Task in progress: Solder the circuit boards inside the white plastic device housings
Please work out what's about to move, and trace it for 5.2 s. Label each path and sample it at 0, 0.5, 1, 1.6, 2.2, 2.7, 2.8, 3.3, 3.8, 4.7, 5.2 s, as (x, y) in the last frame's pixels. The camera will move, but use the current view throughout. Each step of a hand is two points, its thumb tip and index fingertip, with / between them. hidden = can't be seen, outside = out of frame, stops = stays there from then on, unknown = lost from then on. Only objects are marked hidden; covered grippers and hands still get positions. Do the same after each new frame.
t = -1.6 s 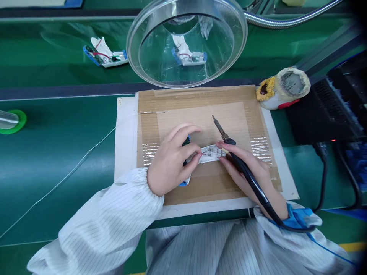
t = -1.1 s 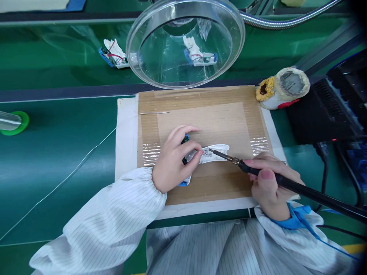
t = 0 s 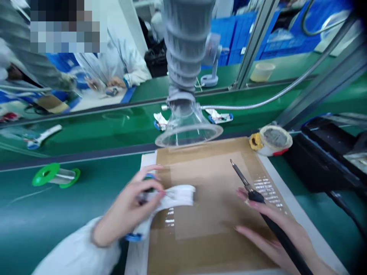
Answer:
black soldering iron: (261, 206) (255, 190) (260, 197) (267, 207) (236, 194) (247, 196) (256, 195) (267, 227) (261, 230) (260, 223) (266, 210)
white plastic device housing: (161, 202) (142, 162) (129, 132) stops
white plastic device housing: (43, 137) (43, 137) (43, 137) (204, 239) (201, 215) (202, 210) (202, 210) (205, 208) stops
thin solder wire: (139, 179) (139, 179) (139, 179) (139, 179) (139, 179) (134, 186) (138, 189) (138, 210) (140, 209) (140, 211) (133, 194)
left hand: (158, 186)/(159, 191) (180, 123)/(175, 121) (159, 132)/(152, 128) (191, 238)/(212, 227) (204, 194)/(204, 199) (169, 163)/(171, 167) (173, 167)/(176, 168) (203, 199)/(206, 202) (206, 199)/(208, 202) (206, 195)/(208, 199) (178, 166)/(179, 162)
right hand: (239, 221)/(241, 200) (241, 206)/(244, 188) unknown

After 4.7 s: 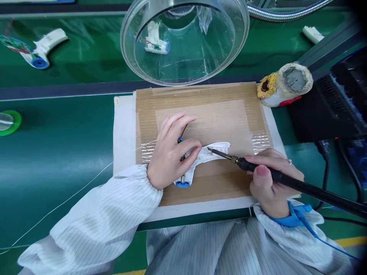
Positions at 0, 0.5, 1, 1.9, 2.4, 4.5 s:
black soldering iron: (253, 167) (264, 155) (237, 154) (252, 170) (253, 171) (254, 149)
thin solder wire: (113, 162) (98, 143) (113, 125) stops
left hand: (195, 145)/(198, 149) (163, 108)/(164, 105) (200, 151)/(198, 156) (198, 150)/(201, 154) stops
right hand: (254, 165)/(244, 160) (259, 162)/(254, 144) (221, 157)/(220, 140) (255, 168)/(242, 163) (261, 171)/(244, 165) (239, 160)/(239, 145)

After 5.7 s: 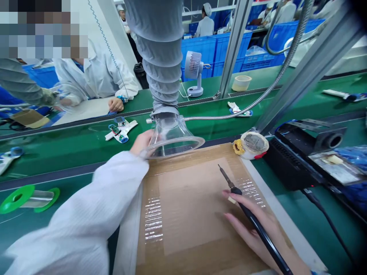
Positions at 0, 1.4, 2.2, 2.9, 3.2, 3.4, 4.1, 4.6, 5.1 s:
black soldering iron: (242, 202) hidden (237, 231) (232, 231) (236, 214) (224, 212) (234, 235) (233, 233) (227, 218)
thin solder wire: hidden (122, 228) (124, 228) (124, 225) (129, 199) stops
left hand: (161, 144)/(154, 148) (184, 213)/(187, 214) (186, 209)/(188, 210) (169, 197)/(173, 196) (178, 197)/(182, 198) (187, 207)/(191, 212) (190, 212)/(193, 215) stops

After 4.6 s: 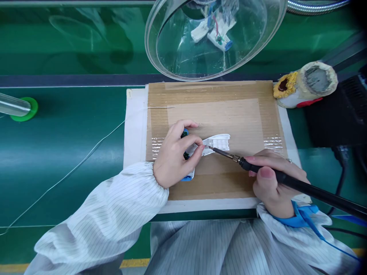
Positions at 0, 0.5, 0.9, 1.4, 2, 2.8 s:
black soldering iron: (254, 167) (247, 155) (243, 147) (252, 152) (256, 167) (269, 149)

